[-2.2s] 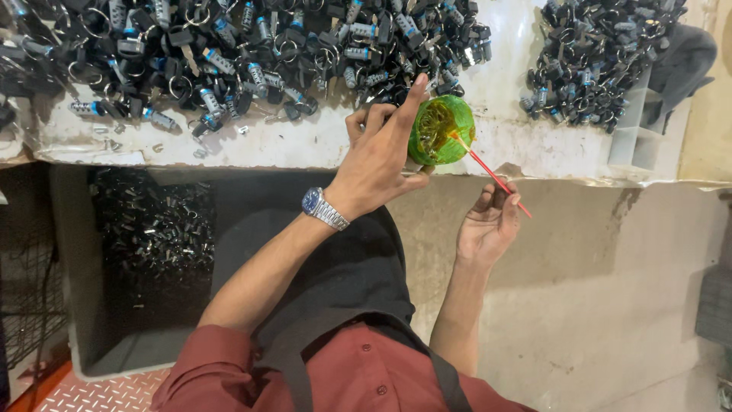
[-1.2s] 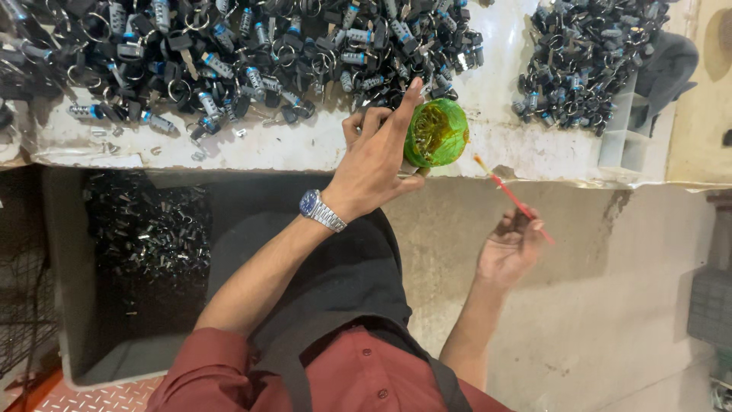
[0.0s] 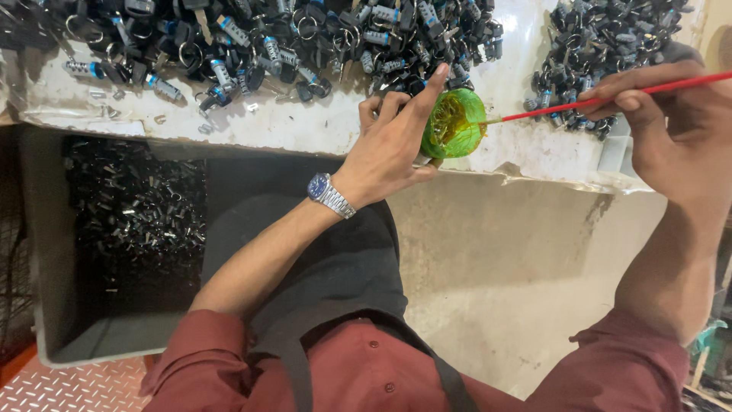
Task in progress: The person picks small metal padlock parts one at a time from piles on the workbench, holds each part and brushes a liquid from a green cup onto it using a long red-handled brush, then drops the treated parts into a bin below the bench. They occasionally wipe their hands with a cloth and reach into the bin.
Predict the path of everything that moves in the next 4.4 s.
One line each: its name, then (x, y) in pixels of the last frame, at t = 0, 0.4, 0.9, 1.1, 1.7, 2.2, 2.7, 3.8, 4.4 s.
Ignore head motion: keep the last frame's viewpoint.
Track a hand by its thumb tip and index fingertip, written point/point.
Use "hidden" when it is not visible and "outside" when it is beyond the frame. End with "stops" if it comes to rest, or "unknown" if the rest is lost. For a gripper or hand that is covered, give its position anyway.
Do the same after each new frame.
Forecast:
long red-handled brush: (600, 100) (598, 110) (584, 103) (580, 95) (578, 88) (573, 108) (584, 121) (618, 137) (591, 126)
right hand: (627, 83)/(621, 88) (619, 95)/(606, 99) (624, 87)/(604, 103) (628, 80)/(607, 94) (602, 78)/(592, 85) (622, 96)/(616, 98) (648, 110)/(638, 111) (601, 141)/(594, 138) (557, 138)/(551, 135)

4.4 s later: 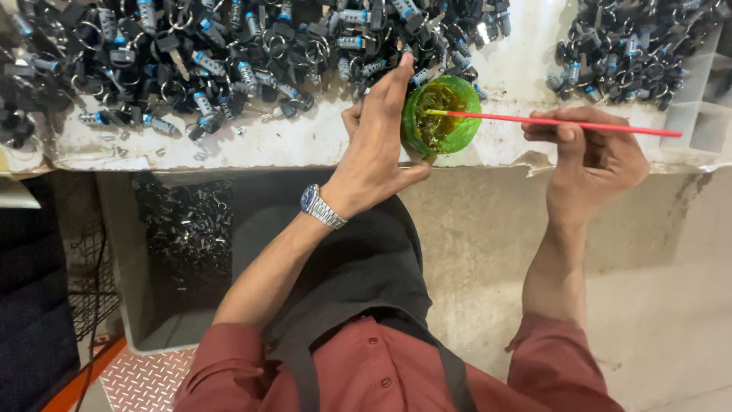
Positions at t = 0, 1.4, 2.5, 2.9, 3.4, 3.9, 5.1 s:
long red-handled brush: (554, 122) (484, 146) (484, 146) (484, 146) (484, 146) (484, 146) (431, 173)
green cup: (441, 116) (428, 109) stops
blue-banded lock cylinder with key: hidden (231, 122) (230, 130) (221, 155) (325, 166) (345, 188) (337, 167)
left hand: (428, 168)/(403, 63) (245, 118)/(234, 96) (238, 135)/(221, 119) (237, 165)/(209, 141) (327, 187)/(312, 163) (322, 203)/(325, 186) (339, 183)/(326, 160)
right hand: (569, 122)/(567, 117) (310, 176)/(310, 131) (304, 106)/(306, 102) (300, 111)/(302, 104) (346, 163)/(349, 154) (356, 196)/(365, 188) (486, 172)/(467, 173)

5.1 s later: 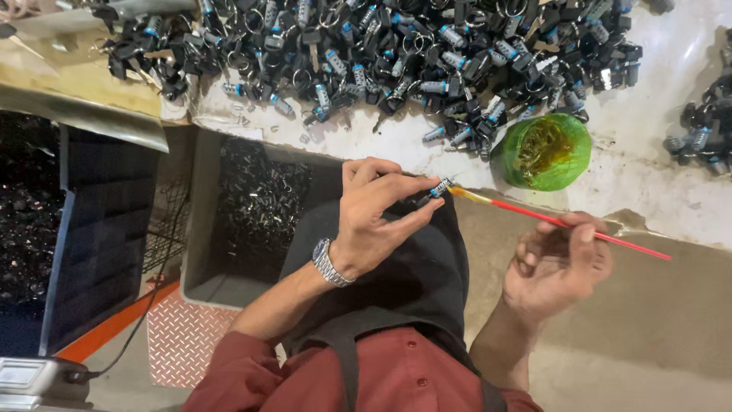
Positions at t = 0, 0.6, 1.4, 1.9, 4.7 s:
long red-handled brush: (560, 223) (598, 199) (598, 199) (598, 199) hidden
blue-banded lock cylinder with key: (438, 189) (392, 171) (330, 147) (303, 139) (456, 235)
left hand: (435, 204)/(431, 180) (332, 166)/(311, 142) (335, 148)/(325, 133) (307, 147)/(296, 129) (455, 271)/(506, 105)
right hand: (592, 230)/(567, 226) (572, 212)/(568, 206) (404, 197)/(420, 162) (368, 175)/(380, 131) unknown

